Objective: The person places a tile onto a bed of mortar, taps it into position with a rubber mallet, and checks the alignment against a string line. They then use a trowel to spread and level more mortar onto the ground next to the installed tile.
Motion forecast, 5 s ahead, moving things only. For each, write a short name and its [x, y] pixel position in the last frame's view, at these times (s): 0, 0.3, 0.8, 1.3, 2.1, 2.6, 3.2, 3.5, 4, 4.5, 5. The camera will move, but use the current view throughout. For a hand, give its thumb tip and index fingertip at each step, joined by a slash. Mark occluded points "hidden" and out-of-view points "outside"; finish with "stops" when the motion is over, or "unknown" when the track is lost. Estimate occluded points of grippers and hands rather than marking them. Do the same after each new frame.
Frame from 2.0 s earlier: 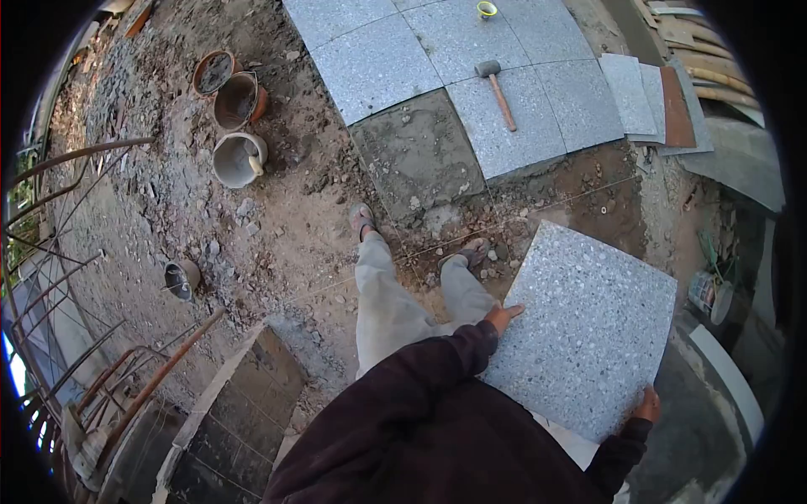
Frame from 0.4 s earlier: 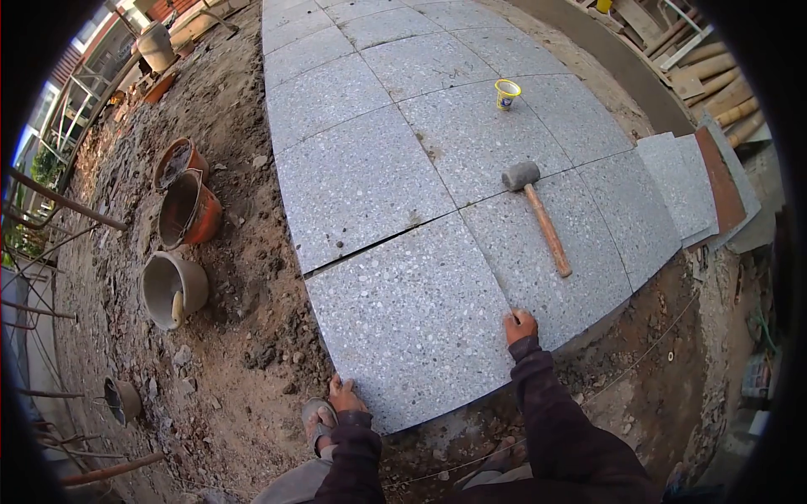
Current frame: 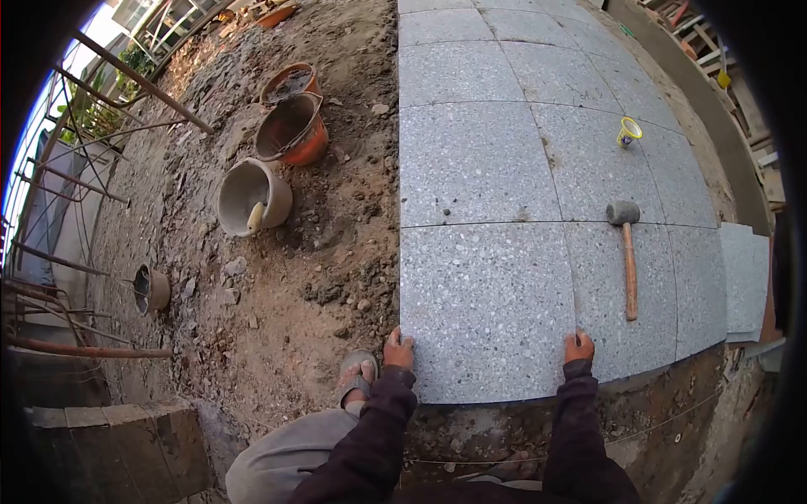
rubber mallet with wooden handle: [628, 246] [628, 246] [628, 246] [627, 238] [520, 403] [523, 406] [506, 426] [525, 382] [527, 378] [591, 357] [571, 309]
left hand: [408, 338]/[402, 326] [410, 334]/[397, 324] [416, 318]/[398, 292] [509, 315]/[504, 287] [507, 313]/[503, 288] unknown
right hand: [568, 336]/[577, 329] [565, 335]/[576, 330] [640, 292]/[649, 286] [625, 296]/[638, 284] [537, 420]/[547, 407] [542, 428]/[552, 418] [534, 420]/[546, 410] [537, 416]/[549, 410] [538, 415]/[548, 406] [573, 372]/[578, 346] [552, 337]/[553, 337]

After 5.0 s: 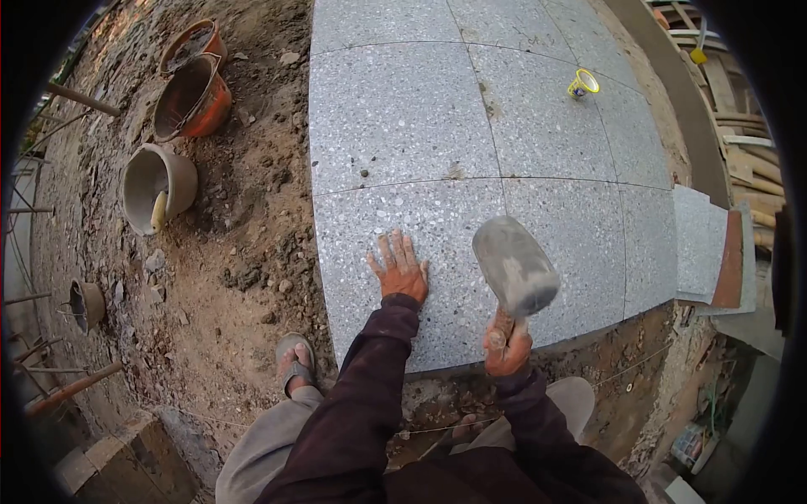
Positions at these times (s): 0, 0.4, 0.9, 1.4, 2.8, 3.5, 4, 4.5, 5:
rubber mallet with wooden handle: [513, 290] [469, 265] [430, 275] [426, 261] [500, 374] [427, 314] [425, 318] [431, 319] [426, 315]
left hand: [424, 261]/[404, 237] [425, 264]/[405, 241] [377, 281]/[348, 267] unknown
right hand: [492, 327]/[494, 321] [469, 311]/[476, 312] [431, 318]/[444, 322] [424, 313]/[442, 310] [430, 384]/[439, 367] [431, 361]/[447, 353] [435, 370]/[450, 362] stops

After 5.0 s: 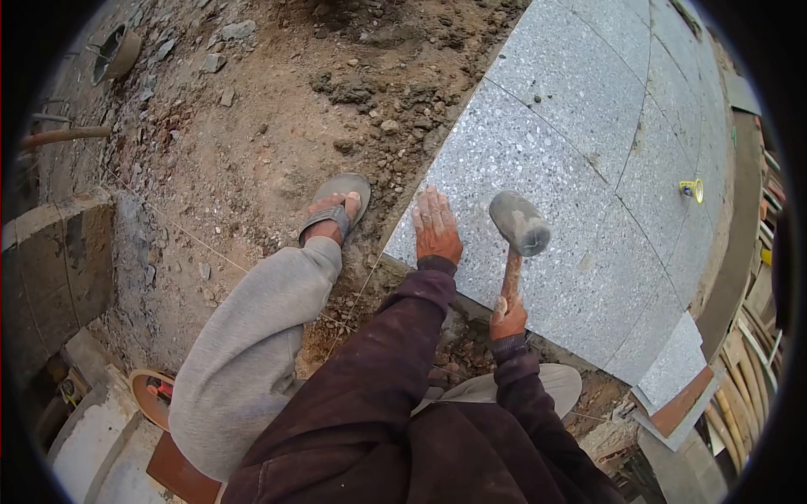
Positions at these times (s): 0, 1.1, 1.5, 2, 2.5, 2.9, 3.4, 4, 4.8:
rubber mallet with wooden handle: [516, 247] [587, 318] [558, 290] [560, 289] [554, 302] [556, 366] [514, 367] [536, 320] [518, 318]
left hand: [447, 220]/[440, 194] [542, 235]/[543, 207] [541, 247]/[548, 221] [548, 247]/[552, 220] unknown
right hand: [497, 297]/[505, 300] [580, 354]/[592, 337] [534, 330]/[537, 329] [538, 330]/[537, 331] [536, 340]/[535, 341] [533, 403]/[520, 407] [490, 400]/[477, 399] [507, 346]/[503, 350] [510, 342]/[515, 341]

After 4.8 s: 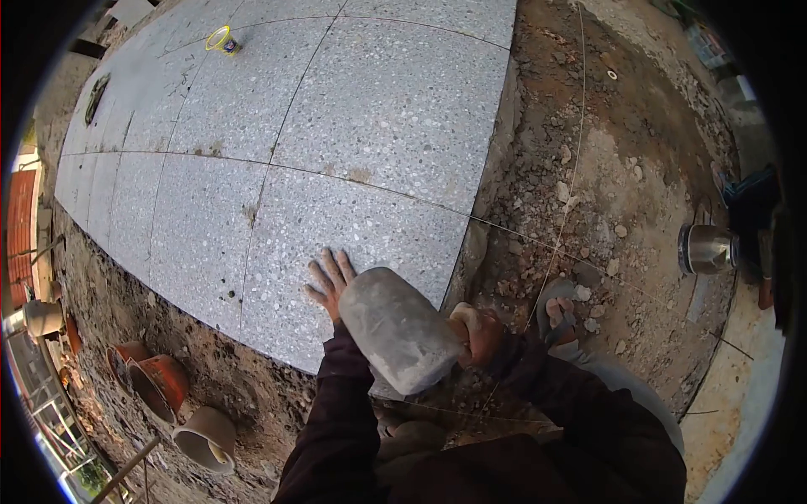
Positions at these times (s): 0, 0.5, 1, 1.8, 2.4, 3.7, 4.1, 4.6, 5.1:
rubber mallet with wooden handle: [414, 331] [460, 273] [432, 292] [389, 238] [373, 304] [360, 283] [402, 220] [567, 101] [548, 76]
left hand: [369, 274]/[339, 253] [358, 277]/[332, 257] [360, 276]/[335, 256] [332, 245]/[304, 232] [333, 244]/[306, 228] [275, 265]/[251, 262] [280, 261]/[254, 258] [328, 323]/[296, 309] [281, 199]/[257, 170]
right hand: [444, 337]/[453, 311] [443, 326]/[452, 309] [446, 325]/[441, 295] [417, 293]/[432, 270] [427, 325]/[433, 301] [392, 314]/[397, 295] [439, 266]/[442, 233] [558, 139]/[569, 128] [542, 84]/[557, 81]

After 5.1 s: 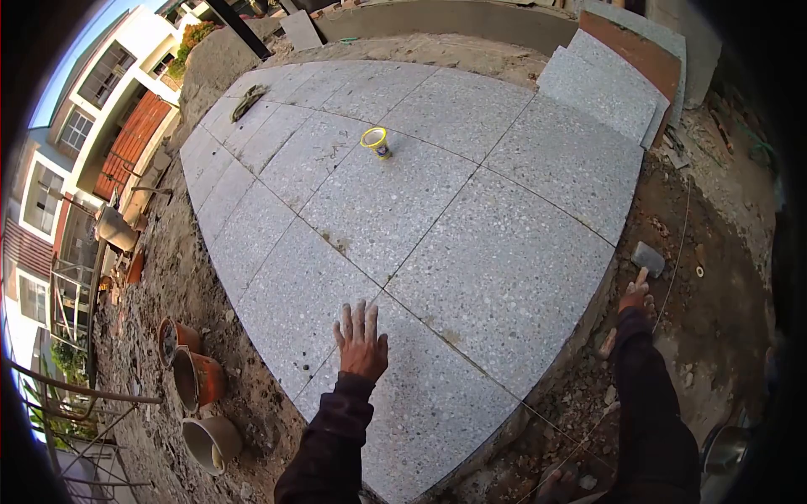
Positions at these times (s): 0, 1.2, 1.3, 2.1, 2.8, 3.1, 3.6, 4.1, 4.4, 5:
left hand: [383, 339]/[373, 309] [494, 133]/[491, 134] [485, 142]/[482, 141] [495, 164]/[489, 165] [461, 238]/[462, 246] [440, 345]/[439, 350] [383, 291]/[379, 292] [389, 290]/[384, 289] [391, 293]/[380, 286] [489, 367]/[487, 362]

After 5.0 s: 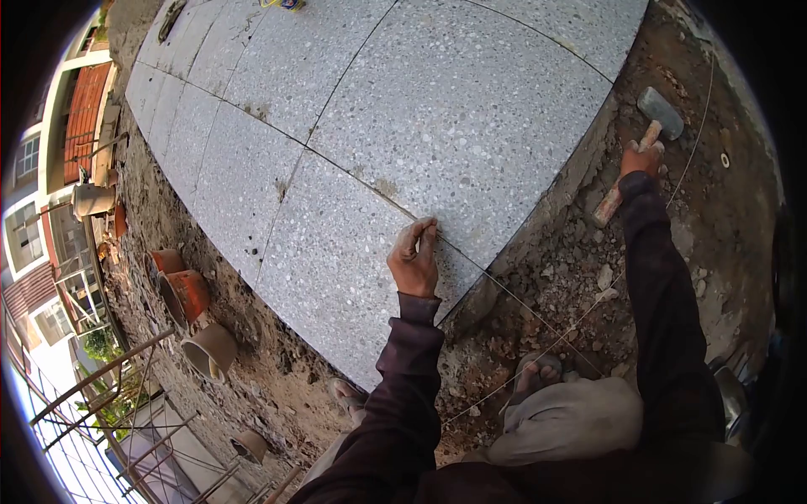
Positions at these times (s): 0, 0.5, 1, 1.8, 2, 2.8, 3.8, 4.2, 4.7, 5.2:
left hand: [430, 228]/[429, 221] [444, 247]/[443, 242] [346, 301]/[313, 304] [367, 25]/[359, 17] [396, 0]/outside outside outside outside [276, 168]/[276, 170] [288, 152]/[287, 153]

